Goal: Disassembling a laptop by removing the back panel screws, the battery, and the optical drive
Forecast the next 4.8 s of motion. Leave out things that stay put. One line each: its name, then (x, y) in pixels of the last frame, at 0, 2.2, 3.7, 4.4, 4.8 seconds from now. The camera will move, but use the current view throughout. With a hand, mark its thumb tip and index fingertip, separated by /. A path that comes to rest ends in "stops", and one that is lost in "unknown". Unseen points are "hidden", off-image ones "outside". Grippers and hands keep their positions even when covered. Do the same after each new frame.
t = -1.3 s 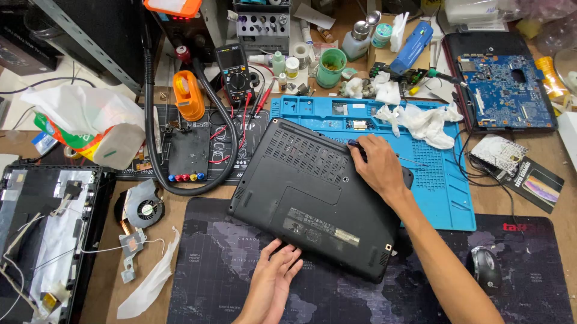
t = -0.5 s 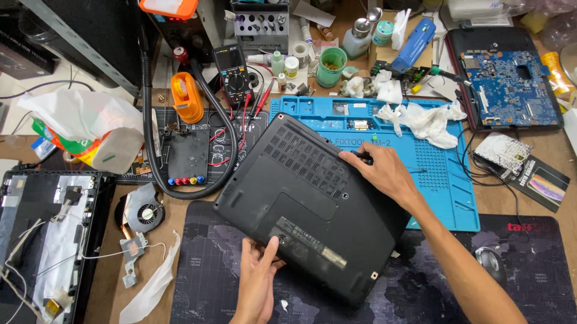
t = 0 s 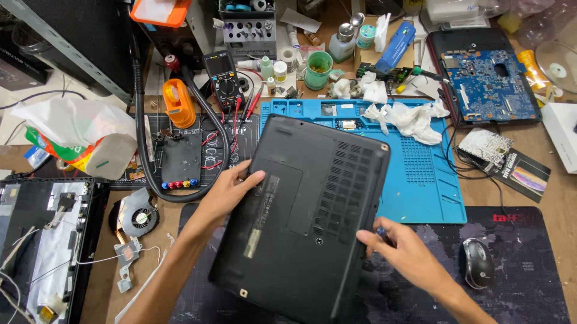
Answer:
black laptop: (302, 219) (326, 198) stops
screwdriver with black and blue handle: (391, 238) (371, 266) (430, 173) (448, 175) (419, 205)
black L-shaped laptop cover panel: (292, 178) (360, 187) stops
right hand: (359, 233)/(363, 243) (354, 264)/(350, 273) (435, 173)/(451, 165) (444, 171)/(466, 155) (412, 200)/(406, 201)

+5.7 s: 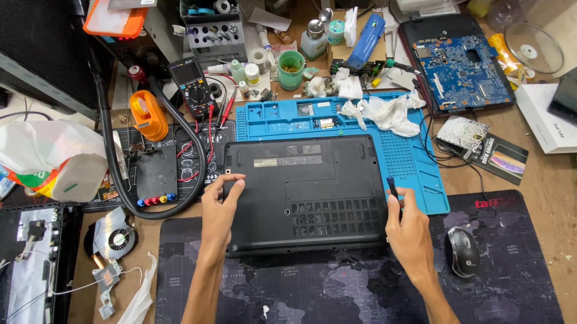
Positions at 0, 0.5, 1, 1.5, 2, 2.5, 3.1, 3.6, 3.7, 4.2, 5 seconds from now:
screwdriver with black and blue handle: (397, 201) (403, 178) (360, 185) (360, 185) (352, 183) (357, 185) (354, 178) (356, 179) (354, 179) stops
left hand: (241, 182)/(245, 179) (266, 194)/(261, 177) (324, 203)/(327, 193) (333, 200)/(334, 193) stops
right hand: (392, 199)/(391, 195) (394, 179)/(399, 169) (367, 186)/(390, 172) (353, 186)/(380, 179) (349, 188)/(362, 177) (353, 188)/(369, 181) (358, 178)/(365, 168) (357, 177)/(374, 167) (358, 176)/(371, 167) (356, 180)/(369, 166) (359, 177)/(370, 165)

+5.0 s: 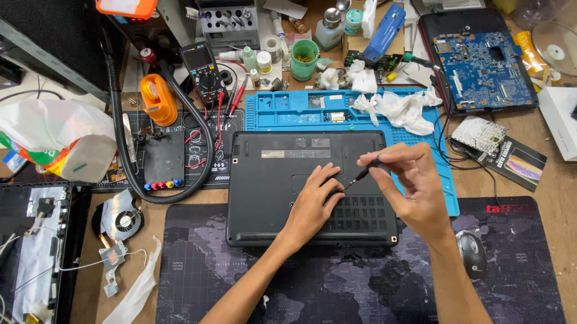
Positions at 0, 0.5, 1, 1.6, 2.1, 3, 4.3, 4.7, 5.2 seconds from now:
black laptop: (312, 189) (312, 189) (312, 189) (312, 189) (312, 189) (300, 192) (289, 191) stops
screwdriver with black and blue handle: (362, 175) (362, 176) (359, 171) (377, 158) (377, 158) (395, 190) (225, 114) (207, 116) (190, 110)
black L-shaped laptop cover panel: (346, 184) (346, 184) (346, 184) (346, 184) (346, 184) (336, 188) (320, 187) stops
left hand: (344, 193)/(341, 191) (343, 193)/(341, 191) (342, 194)/(339, 192) (292, 129)/(290, 130) (261, 100)/(263, 97) (237, 177)/(219, 166) (208, 146)/(219, 126) (203, 143)/(217, 131) (205, 142)/(219, 135)
right hand: (370, 174)/(383, 163) (366, 174)/(383, 159) (365, 171)/(379, 154) (385, 156)/(408, 143) (384, 160)/(406, 147) (372, 176)/(383, 181) (231, 112)/(239, 88) (211, 114)/(213, 93) (189, 107)/(188, 94)

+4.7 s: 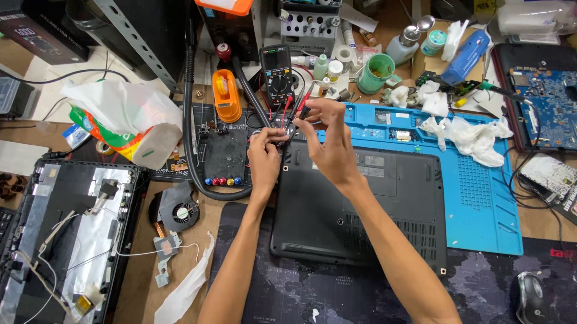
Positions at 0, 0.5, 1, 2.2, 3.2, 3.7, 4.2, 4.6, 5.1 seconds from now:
screwdriver with black and blue handle: (298, 123) (285, 116) (283, 116) (289, 115) (285, 116) (282, 120) (283, 120) (284, 114) (294, 108)
left hand: (268, 146)/(286, 137) (270, 145)/(287, 140) (271, 144)/(287, 141) (288, 144)/(288, 145) (289, 144)/(288, 145) (290, 145)/(287, 145) (292, 147)/(288, 145) (293, 147)/(289, 145) (287, 142)/(289, 142)
right hand: (300, 121)/(311, 102) (283, 112)/(288, 99) (284, 113)/(288, 104) (286, 103)/(290, 91) (281, 109)/(288, 93) (280, 111)/(286, 97) (282, 114)/(287, 96) (285, 112)/(286, 89) (297, 108)/(305, 83)

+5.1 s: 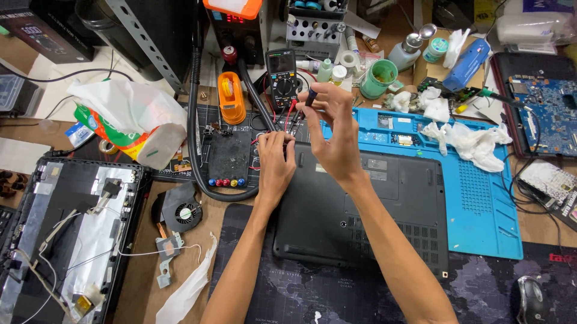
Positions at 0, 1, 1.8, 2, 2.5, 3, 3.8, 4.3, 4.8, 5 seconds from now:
screwdriver with black and blue handle: (304, 108) (413, 170) (418, 171) (417, 171) (420, 170) (417, 171) (413, 177) (392, 186) (380, 181) (376, 180)
left hand: (292, 143)/(294, 143) (295, 136)/(293, 146) (327, 123)/(324, 121) (332, 115)/(329, 113) (338, 109)/(338, 111) (330, 118)/(336, 117) (356, 179)/(357, 167) (347, 209)/(349, 192) (338, 212)/(343, 184) (335, 212)/(339, 182)
right hand: (306, 108)/(316, 84) (389, 163)/(378, 151) (391, 162)/(381, 152) (392, 162)/(381, 151) (392, 162)/(383, 151) (392, 162)/(383, 151) (379, 175)/(377, 168) (351, 202)/(351, 193) (341, 199)/(343, 190) (338, 198)/(342, 191)

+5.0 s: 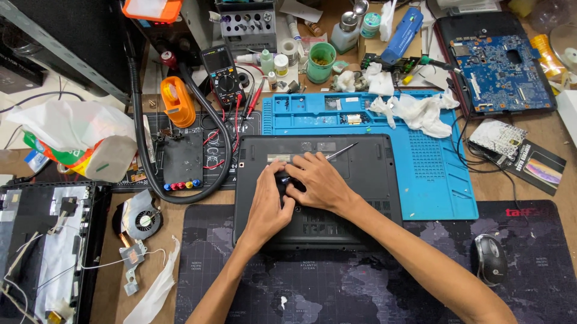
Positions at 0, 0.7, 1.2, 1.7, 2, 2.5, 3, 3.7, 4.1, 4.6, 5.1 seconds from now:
screwdriver with black and blue handle: (323, 162) (321, 162) (368, 175) (364, 179) (367, 177) (387, 183) (386, 182) (418, 179) (471, 183) (497, 191) (495, 190)
black L-shaped laptop cover panel: (352, 186) (350, 186) (351, 185) (354, 187) (353, 184) (355, 183) (354, 182) (384, 183) (428, 175) (450, 179) (447, 175)
left hand: (285, 199)/(284, 169) (297, 199)/(295, 175) (302, 197)/(302, 179) (310, 194)/(312, 174) (304, 191)/(312, 173) (308, 192)/(313, 171) (319, 195)/(312, 172) (345, 198)/(340, 173) (402, 210)/(390, 186) (429, 224)/(417, 201) (425, 213)/(414, 183)
right hand: (289, 185)/(292, 177) (293, 187)/(293, 177) (320, 199)/(322, 176) (325, 195)/(321, 182) (324, 196)/(324, 180) (348, 193)/(344, 180) (347, 193)/(346, 179) (362, 198)/(364, 175) (420, 197)/(415, 178) (453, 201)/(440, 184) (450, 200)/(438, 186)

